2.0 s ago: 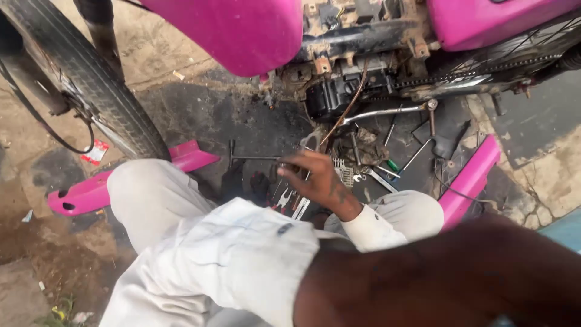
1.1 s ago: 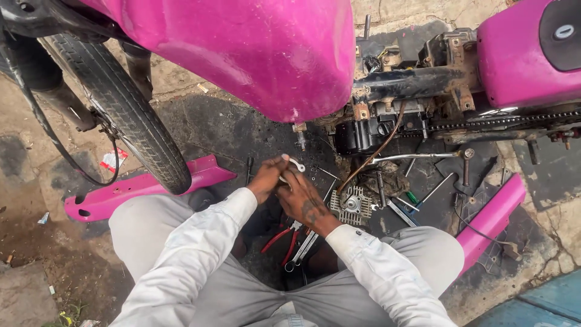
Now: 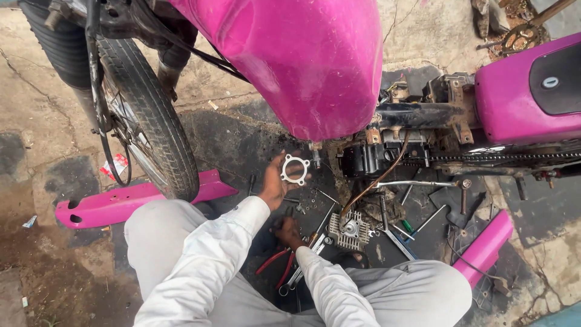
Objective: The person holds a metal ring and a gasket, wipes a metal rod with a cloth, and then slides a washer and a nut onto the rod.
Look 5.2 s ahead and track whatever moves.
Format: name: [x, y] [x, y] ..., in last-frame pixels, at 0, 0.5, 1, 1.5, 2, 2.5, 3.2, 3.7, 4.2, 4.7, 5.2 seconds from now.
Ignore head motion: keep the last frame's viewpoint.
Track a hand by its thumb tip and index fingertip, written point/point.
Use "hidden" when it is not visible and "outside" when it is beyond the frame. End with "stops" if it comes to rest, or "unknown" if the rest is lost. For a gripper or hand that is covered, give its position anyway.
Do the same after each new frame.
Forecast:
four-holed metal gasket ring: [294, 170] [295, 173] [295, 188] [328, 198] [303, 211] [304, 216] [320, 188] [313, 195] [322, 225] [301, 234] [306, 216]
dark cloth with red dots: [269, 238] [274, 238] [327, 218] hidden hidden hidden [281, 248] stops
small dark scraper blade: hidden hidden hidden [336, 202] [316, 210] [314, 217] [330, 196] [322, 204] [336, 232] [316, 237] hidden
left hand: [281, 155]/[300, 156] [284, 157]/[303, 158] [286, 168]/[307, 174] [322, 184]/[343, 189] [296, 194]/[319, 197] [283, 193]/[312, 211] [298, 317]/[296, 314] unknown
right hand: [271, 233]/[276, 226] [269, 238]/[272, 229] [322, 212]/[322, 202] [330, 200]/[334, 189] [309, 208]/[310, 198] [302, 223]/[305, 212] [319, 196]/[321, 191] [313, 205]/[314, 200] [324, 234]/[324, 227] [307, 241]/[310, 232] [313, 217]/[315, 209]

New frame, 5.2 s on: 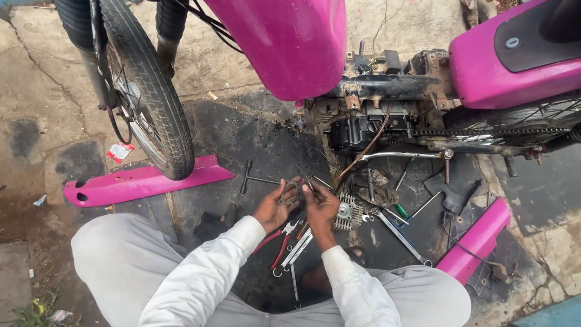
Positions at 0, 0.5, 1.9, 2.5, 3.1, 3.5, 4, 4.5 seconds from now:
four-holed metal gasket ring: [298, 189] [288, 193] [288, 186] [272, 118] hidden hidden hidden hidden
small dark scraper blade: hidden hidden [302, 183] [289, 208] [276, 193] [274, 193] [273, 195] [275, 198]
left hand: [280, 180]/[299, 180] [281, 181]/[298, 179] [274, 171]/[293, 168] [281, 117]/[269, 101] [286, 100]/[286, 101] [291, 100]/[293, 98] [290, 101]/[290, 97] [293, 110]/[284, 110]
right hand: [305, 189]/[307, 181] [294, 195]/[291, 179] [304, 186]/[303, 176] [289, 211]/[284, 202] [276, 195]/[273, 190] [275, 195]/[271, 190] [275, 197]/[271, 194] [277, 200]/[273, 195]

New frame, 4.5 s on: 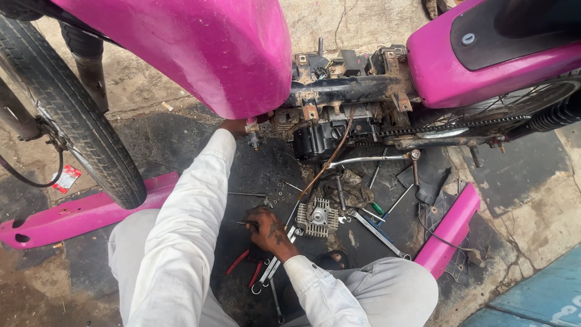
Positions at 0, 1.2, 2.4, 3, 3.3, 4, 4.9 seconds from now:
dark cloth with red dots: [253, 249] [253, 249] [240, 254] [280, 256] [263, 221] [267, 213] [292, 195]
threaded metal rod: [293, 187] hidden [224, 189] [240, 196] [253, 203] [260, 190] [269, 172]
left hand: [259, 120]/[250, 119] [277, 218]/[273, 200] [234, 192]/[230, 185] [251, 202]/[251, 192] [264, 208]/[269, 199] [249, 183]/[254, 179] [255, 188]/[265, 191]
right hand: [249, 226]/[244, 220] [274, 186]/[278, 179] [225, 262]/[224, 239] [294, 228]/[283, 221] [271, 220]/[269, 202] [281, 199]/[273, 195] [303, 185]/[295, 177]

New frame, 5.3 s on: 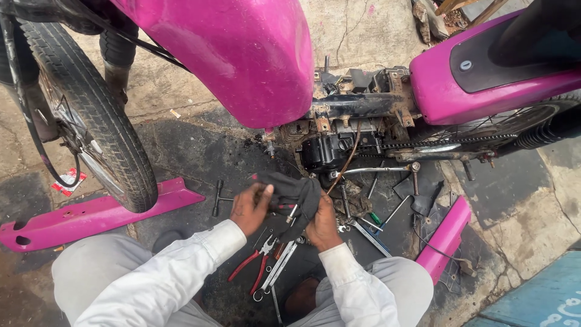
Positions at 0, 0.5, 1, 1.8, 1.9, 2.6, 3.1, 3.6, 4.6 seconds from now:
dark cloth with red dots: [292, 200] [293, 204] [293, 196] [305, 204] [308, 207] [308, 250] [279, 233] [259, 247] [259, 247]
threaded metal rod: [292, 213] [291, 211] [288, 208] [304, 219] [308, 222] [304, 239] [287, 220] [266, 204] [280, 208]
left hand: [278, 196]/[278, 202] [287, 215]/[276, 210] [290, 213]/[288, 207] [306, 225]/[309, 220] [308, 228]/[307, 221] [295, 252]/[299, 246] [272, 241]/[270, 235] [255, 221]/[260, 208] [272, 213]/[272, 204]
right hand: [310, 191]/[303, 185] [316, 190]/[307, 182] [312, 195]/[303, 186] [321, 204]/[317, 192] [324, 205]/[317, 194] [318, 232]/[311, 220] [284, 224]/[282, 219] [286, 231]/[283, 213] [288, 214]/[289, 205]

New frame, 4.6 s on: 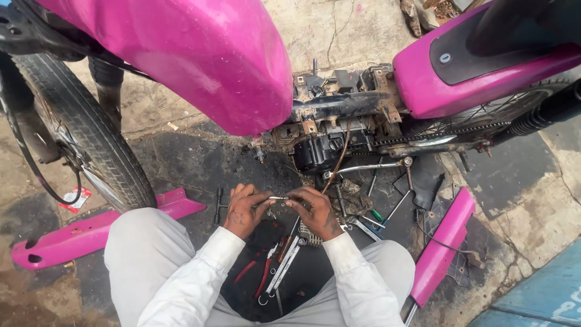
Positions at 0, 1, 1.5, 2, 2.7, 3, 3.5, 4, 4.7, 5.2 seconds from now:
threaded metal rod: [280, 198] [282, 204] [282, 203] [282, 203] [286, 201] [289, 210] [277, 209] [274, 214] [279, 211] [274, 211]
small metal nut: hidden hidden hidden hidden [294, 200] [294, 207] [278, 206] [276, 208] [282, 207] [274, 208]
left hand: [273, 204]/[272, 194] [280, 210]/[276, 200] [278, 209]/[275, 197] [277, 207]/[274, 197] [283, 205]/[289, 204] [284, 210]/[291, 217] [273, 210]/[281, 216] [274, 217]/[280, 223] [276, 217]/[282, 217] [272, 213]/[277, 221]
right hand: [288, 203]/[288, 193] [294, 211]/[296, 202] [293, 207]/[291, 210] [288, 213]/[291, 201] [292, 210]/[293, 190] [293, 216]/[285, 202] [282, 213]/[275, 202] [282, 216]/[278, 208] [282, 215]/[283, 207] [280, 211]/[271, 202]

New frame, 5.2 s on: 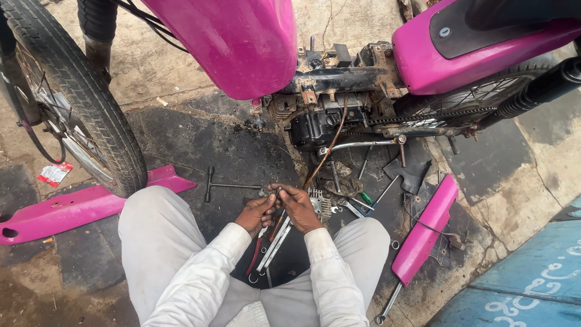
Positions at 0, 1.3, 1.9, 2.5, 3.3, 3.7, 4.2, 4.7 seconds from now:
threaded metal rod: [275, 194] [272, 192] [273, 193] [271, 192] [262, 193] [258, 176] [254, 182] [254, 182]
small metal nut: [275, 190] [275, 187] hidden hidden [274, 193] [242, 163] [238, 169] [239, 169]
left hand: [272, 197]/[277, 205] [269, 196]/[274, 202] [270, 196]/[275, 201] [270, 196]/[271, 195] [265, 197]/[257, 185] [247, 176]/[251, 170] stops
right hand: [282, 193]/[273, 185] [275, 194]/[274, 185] [277, 193]/[275, 188] [278, 192]/[274, 189] [278, 193]/[272, 198] [275, 193]/[272, 186] [269, 197]/[272, 190] [267, 199]/[268, 195]

